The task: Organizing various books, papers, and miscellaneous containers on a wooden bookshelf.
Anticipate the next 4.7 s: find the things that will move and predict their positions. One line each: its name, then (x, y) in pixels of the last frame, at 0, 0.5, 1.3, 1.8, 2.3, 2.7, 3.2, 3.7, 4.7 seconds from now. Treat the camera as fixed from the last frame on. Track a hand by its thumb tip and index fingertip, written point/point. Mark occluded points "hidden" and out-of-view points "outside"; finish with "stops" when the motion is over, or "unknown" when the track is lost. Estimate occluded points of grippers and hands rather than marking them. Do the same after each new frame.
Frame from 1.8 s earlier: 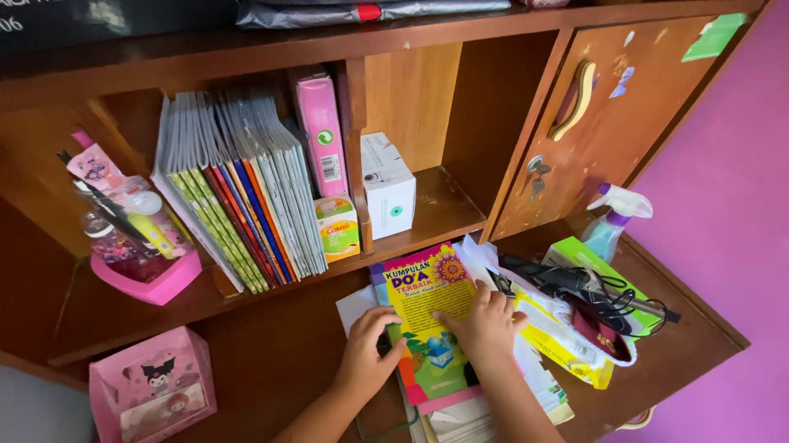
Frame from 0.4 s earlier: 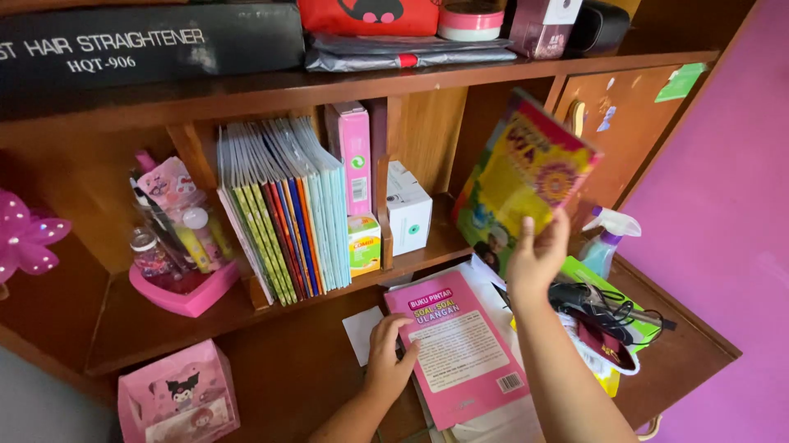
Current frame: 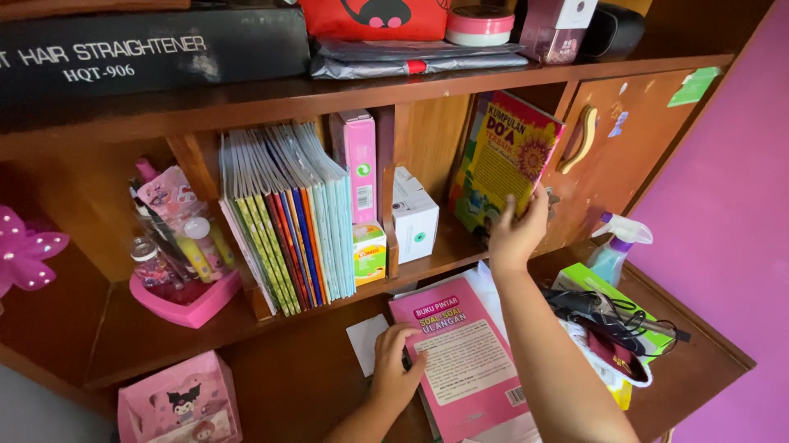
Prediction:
yellow prayer book: (505, 166) (491, 157) (497, 156) (497, 156) (497, 156) (497, 156) hidden hidden hidden
pink exercise book: (464, 357) (464, 357) (464, 357) (464, 365) (562, 255) (515, 188) (491, 166) stops
left hand: (424, 355)/(417, 334) (423, 355)/(417, 332) (419, 353)/(412, 331) (416, 348)/(409, 328) (407, 336)/(405, 320) (406, 338)/(405, 323) (408, 337)/(406, 322) (415, 343)/(409, 326) (440, 369)/(441, 352)
right hand: (511, 197)/(532, 178) (490, 221)/(515, 176) (483, 249)/(507, 239) (476, 344)/(485, 328) (592, 262)/(602, 243) (524, 205)/(544, 198) (499, 175)/(542, 162) (496, 265)/(503, 261) (563, 360)/(562, 352)

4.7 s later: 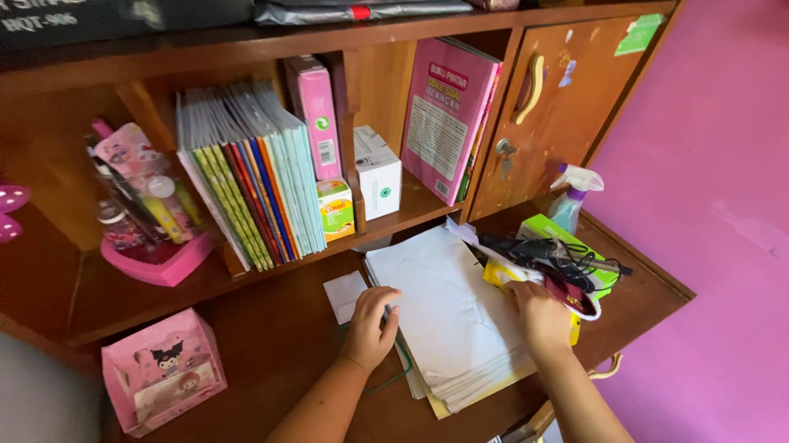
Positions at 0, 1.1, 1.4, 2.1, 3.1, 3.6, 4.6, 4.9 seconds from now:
yellow baby wipes pack: (524, 289) (282, 347) (245, 358) (188, 386) (11, 296) outside (43, 259) (43, 259)
left hand: (398, 308)/(398, 293) (292, 356)/(269, 332) (259, 368)/(228, 335) (225, 376)/(192, 353) (125, 372)/(61, 380) (128, 376)/(75, 375) (350, 343)/(327, 309) (418, 329)/(400, 298)
right hand: (511, 294)/(510, 288) (329, 368)/(321, 326) (288, 368)/(281, 333) (251, 412)/(240, 350) (53, 278)/(63, 248) (79, 313)/(34, 249) (429, 311)/(422, 286) (498, 324)/(512, 309)

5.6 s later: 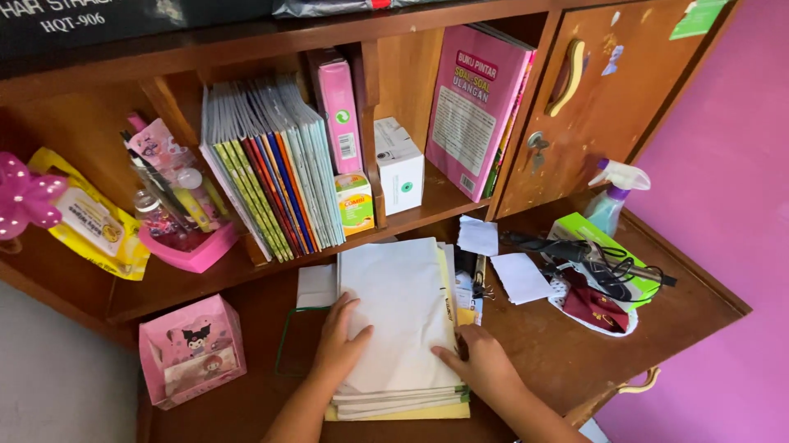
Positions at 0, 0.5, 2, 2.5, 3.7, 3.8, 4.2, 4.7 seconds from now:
black and yellow utility knife: (478, 277) (477, 282) (291, 252) (20, 178) (77, 166) (86, 159) (74, 175) (71, 171)
left hand: (370, 330)/(357, 301) (376, 331)/(362, 302) (241, 286)/(240, 272) (128, 295)/(117, 279) (166, 261)/(100, 224) (169, 262)/(107, 225) (175, 273)/(132, 220) (179, 279)/(141, 219)
right hand: (436, 351)/(459, 343) (466, 297)/(475, 262) (330, 239)/(326, 218) (87, 161)/(19, 155) (88, 139)/(62, 117) (98, 133)/(85, 106) (75, 145)/(60, 120) (94, 172)/(40, 133)

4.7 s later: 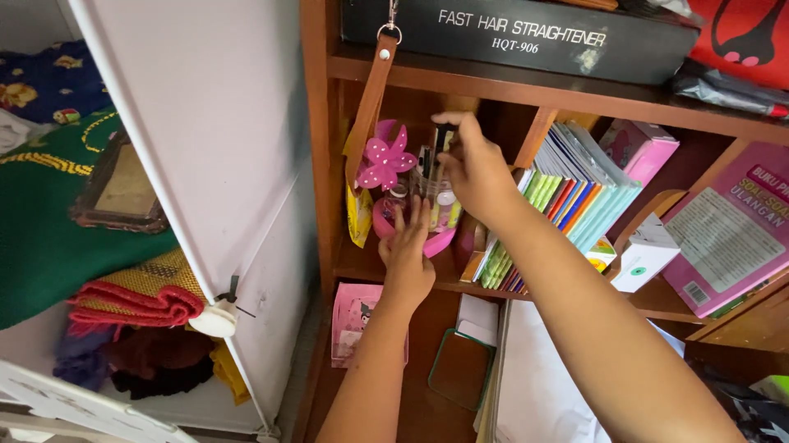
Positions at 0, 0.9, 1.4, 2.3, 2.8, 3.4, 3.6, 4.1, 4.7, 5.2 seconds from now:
black and yellow utility knife: (439, 154) (450, 151) (440, 147) (446, 144) (434, 148) (426, 171) (424, 179) (420, 182) hidden hidden
clear cup of pens: (434, 203) (425, 213) (424, 209) (425, 207) (426, 207) (420, 210) (419, 210) (417, 207) (423, 198) (418, 197)
left hand: (418, 261)/(425, 202) (435, 235)/(388, 197) (435, 237)/(388, 197) (432, 236)/(390, 197) (433, 236)/(391, 197) (432, 237)/(392, 197) (432, 237)/(391, 197) (436, 239)/(384, 199) (434, 248)/(386, 197) (437, 246)/(385, 201)
right hand: (444, 159)/(440, 119) (444, 167)/(470, 108) (435, 170)/(447, 108) (439, 160)/(461, 102) (430, 168)/(439, 109) (424, 177)/(448, 133) (419, 190)/(431, 151) (420, 212)/(419, 160) (424, 190)/(422, 156) (421, 209)/(429, 168)

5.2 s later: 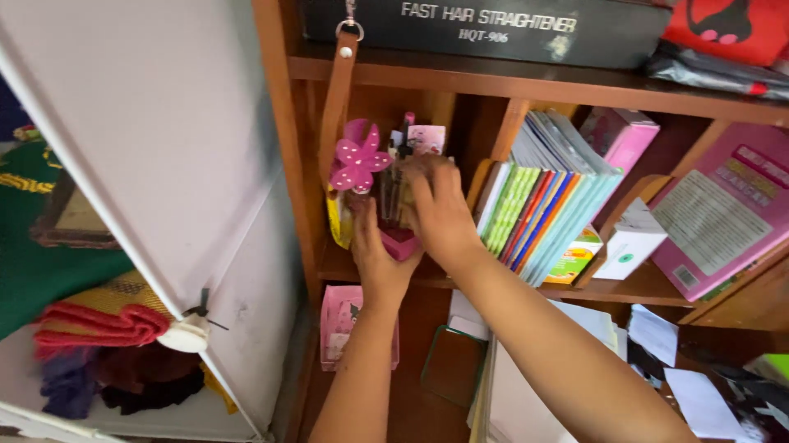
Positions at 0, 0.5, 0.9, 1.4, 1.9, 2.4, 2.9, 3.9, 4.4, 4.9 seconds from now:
black and blue clip-on lens: hidden (655, 368) (655, 368) (655, 368) (631, 363) (684, 345) (592, 375) (582, 397) (578, 384) (629, 336)
left hand: (424, 242)/(369, 199) (528, 298)/(524, 284) (590, 426)/(597, 405) outside outside outside/(618, 423) (594, 392)/(591, 369) (593, 422)/(605, 380) (583, 395)/(571, 362) (571, 373)/(555, 344)
right hand: (405, 206)/(410, 165) (547, 345)/(571, 320) (726, 381)/(732, 367) (653, 374)/(649, 362) (622, 367)/(626, 341) (687, 362)/(701, 349) (610, 376)/(623, 358) (612, 371)/(610, 364) (617, 390)/(597, 369) (639, 349)/(626, 336)

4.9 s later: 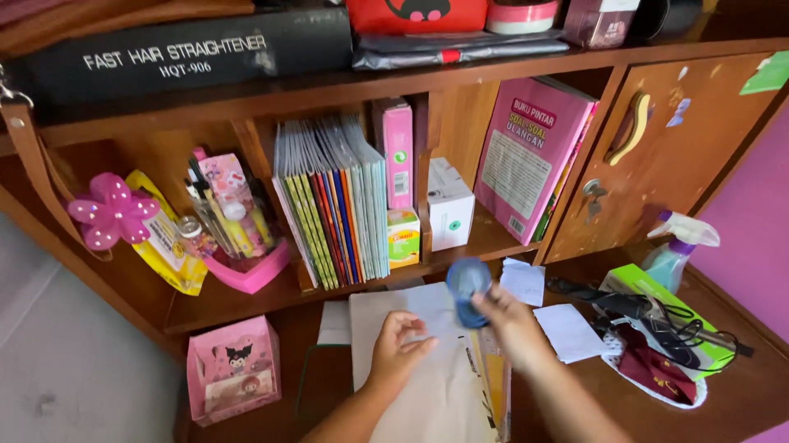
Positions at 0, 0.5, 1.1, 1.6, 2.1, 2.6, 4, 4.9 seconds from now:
black and blue clip-on lens: (470, 292) (445, 166) (439, 176) stops
small white paper slip: (523, 282) (523, 282) (523, 282) (523, 282) (506, 284) (507, 292) (355, 291) (450, 205)
small white paper slip: (570, 332) (570, 332) (570, 332) (570, 332) (570, 332) (570, 332) (347, 323) (431, 218)
left hand: (434, 344)/(416, 322) (437, 353)/(426, 332) (436, 351)/(428, 332) (439, 350)/(432, 337) (440, 350)/(437, 337) (437, 353)/(435, 342) (347, 302)/(341, 276) (330, 264)/(333, 230)
right hand: (476, 301)/(469, 293) (441, 162)/(448, 171) (424, 169)/(433, 162) (534, 259)/(530, 255) (499, 300)/(515, 292) (502, 314)/(532, 275) (398, 327)/(369, 281) (437, 228)/(446, 219)

